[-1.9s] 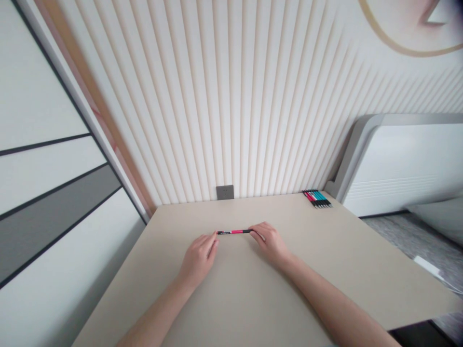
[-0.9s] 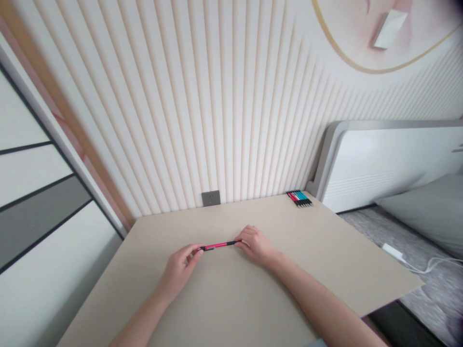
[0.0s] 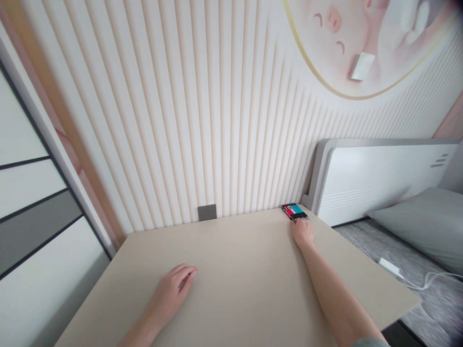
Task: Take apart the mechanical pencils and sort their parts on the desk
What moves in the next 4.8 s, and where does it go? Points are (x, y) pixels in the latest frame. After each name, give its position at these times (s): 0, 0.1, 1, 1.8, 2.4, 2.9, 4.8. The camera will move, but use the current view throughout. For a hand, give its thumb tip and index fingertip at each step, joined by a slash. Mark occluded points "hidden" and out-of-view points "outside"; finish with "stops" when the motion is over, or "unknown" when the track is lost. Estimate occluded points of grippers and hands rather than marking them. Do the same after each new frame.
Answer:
left hand: (194, 274)/(198, 275) (195, 273)/(198, 274) (197, 275)/(200, 274) (194, 275)/(198, 268) (177, 276)/(182, 267) (192, 295)/(195, 271) (195, 279)/(201, 265)
right hand: (293, 222)/(295, 224) (294, 223)/(296, 224) (298, 222)/(298, 225) (271, 227)/(272, 230) (259, 239)/(261, 244) (231, 278)/(224, 274) (287, 213)/(289, 217)

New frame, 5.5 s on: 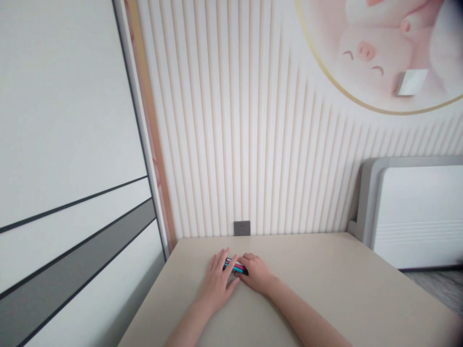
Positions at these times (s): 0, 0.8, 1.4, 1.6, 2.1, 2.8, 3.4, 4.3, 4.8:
blue mechanical pencil (barrel with clip): hidden hidden hidden hidden (246, 280) (248, 293) (248, 284) (248, 277) (248, 278)
black pencil grip: hidden hidden hidden hidden (258, 275) (262, 299) (262, 280) stops
left hand: (235, 278)/(239, 256) (240, 280)/(241, 261) (245, 273)/(247, 258) (245, 275)/(245, 259) (238, 286)/(243, 281) (237, 287)/(240, 289) (240, 289)/(241, 288) (237, 280)/(239, 278) (238, 283)/(243, 280)
right hand: (239, 276)/(236, 266) (249, 271)/(242, 258) (250, 273)/(244, 258) (251, 274)/(245, 257) (276, 276)/(269, 270) (265, 295)/(259, 290) (269, 275)/(268, 284) (270, 273)/(275, 291) (270, 275)/(275, 290)

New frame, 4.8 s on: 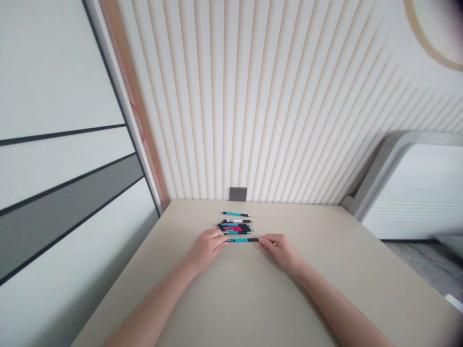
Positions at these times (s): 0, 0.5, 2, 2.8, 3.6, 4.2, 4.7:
blue mechanical pencil (barrel with clip): (238, 240) (239, 238) (238, 236) (232, 229) (235, 233) (238, 240) (239, 242)
black pencil grip: (253, 240) (253, 238) (253, 236) (247, 227) (249, 230) (252, 243) (254, 242)
left hand: (228, 244)/(233, 241) (227, 240)/(232, 239) (226, 239)/(231, 238) (223, 233)/(226, 233) (225, 236)/(229, 235) (228, 241)/(233, 240) (229, 243)/(233, 243)
right hand: (261, 239)/(263, 251) (263, 236)/(257, 239) (261, 238)/(258, 238) (247, 260)/(240, 256) (246, 259)/(242, 255) (257, 243)/(254, 242) (257, 243)/(258, 250)

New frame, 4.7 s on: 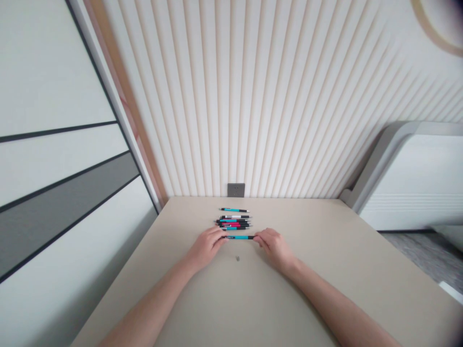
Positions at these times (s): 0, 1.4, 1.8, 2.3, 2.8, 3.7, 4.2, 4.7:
black pencil grip: (252, 237) (254, 240) (254, 239) (262, 238) (266, 238) hidden hidden hidden
right hand: (255, 237)/(256, 245) (251, 243)/(247, 238) (253, 242)/(248, 241) (258, 238)/(255, 241) (260, 237)/(259, 238) (248, 251)/(244, 248) (247, 250)/(245, 245) (250, 246)/(247, 236)

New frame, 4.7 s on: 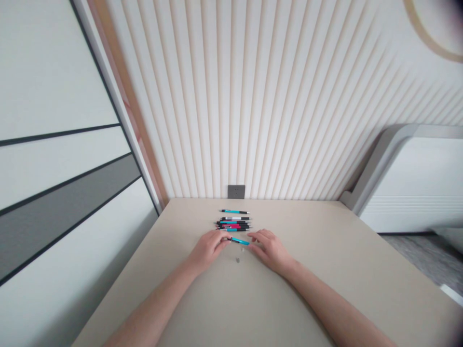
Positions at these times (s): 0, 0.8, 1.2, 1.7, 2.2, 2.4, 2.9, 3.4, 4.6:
blue mechanical pencil (barrel with clip): (240, 242) (243, 240) (242, 237) (233, 238) (230, 238) (230, 239) (233, 238) (232, 238) (224, 247)
black pencil grip: hidden (271, 237) (262, 242) (266, 237) (267, 237) (261, 239) (254, 241) (264, 241) (272, 222)
thin white lead tube: hidden hidden hidden (255, 234) (256, 234) (250, 237) (240, 241) (236, 231) (261, 255)
left hand: (228, 242)/(230, 240) (230, 244)/(237, 234) (229, 241)/(234, 231) (225, 240)/(227, 239) (221, 241)/(225, 237) (228, 244)/(233, 236) (229, 243)/(229, 245) (227, 238)/(224, 246) (225, 248)/(232, 240)
right hand: (250, 247)/(247, 238) (250, 251)/(246, 250) (254, 241)/(250, 239) (261, 235)/(258, 235) (265, 237)/(264, 238) (260, 240)/(256, 239) (255, 244)/(249, 241) (263, 240)/(259, 240) (260, 241)/(265, 249)

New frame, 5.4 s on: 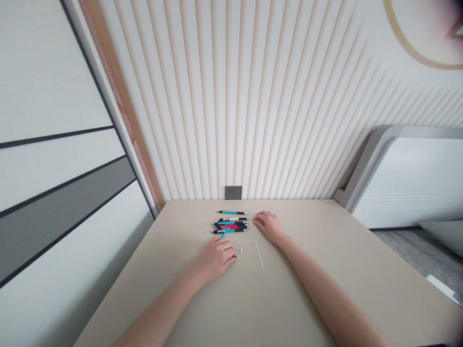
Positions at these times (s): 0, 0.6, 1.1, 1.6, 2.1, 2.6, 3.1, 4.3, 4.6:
blue mechanical pencil (barrel with clip): (222, 237) (220, 241) (219, 244) (218, 243) (217, 252) stops
black pencil grip: (270, 221) (270, 221) (270, 221) (268, 220) (276, 226) (272, 248) hidden (271, 244) (271, 244)
left hand: (238, 258)/(234, 260) (231, 249)/(229, 248) (221, 244)/(224, 241) (221, 241)/(223, 238) (208, 238)/(222, 232) (215, 235)/(220, 233) (221, 243)/(221, 243) (213, 233)/(217, 231) (211, 234)/(214, 235)
right hand: (255, 221)/(254, 222) (257, 235)/(255, 237) (248, 247)/(245, 249) (272, 224)/(267, 222) (273, 225)/(274, 227) (266, 237)/(276, 245) (254, 241)/(253, 241) (277, 227)/(276, 225) (277, 227)/(275, 226)

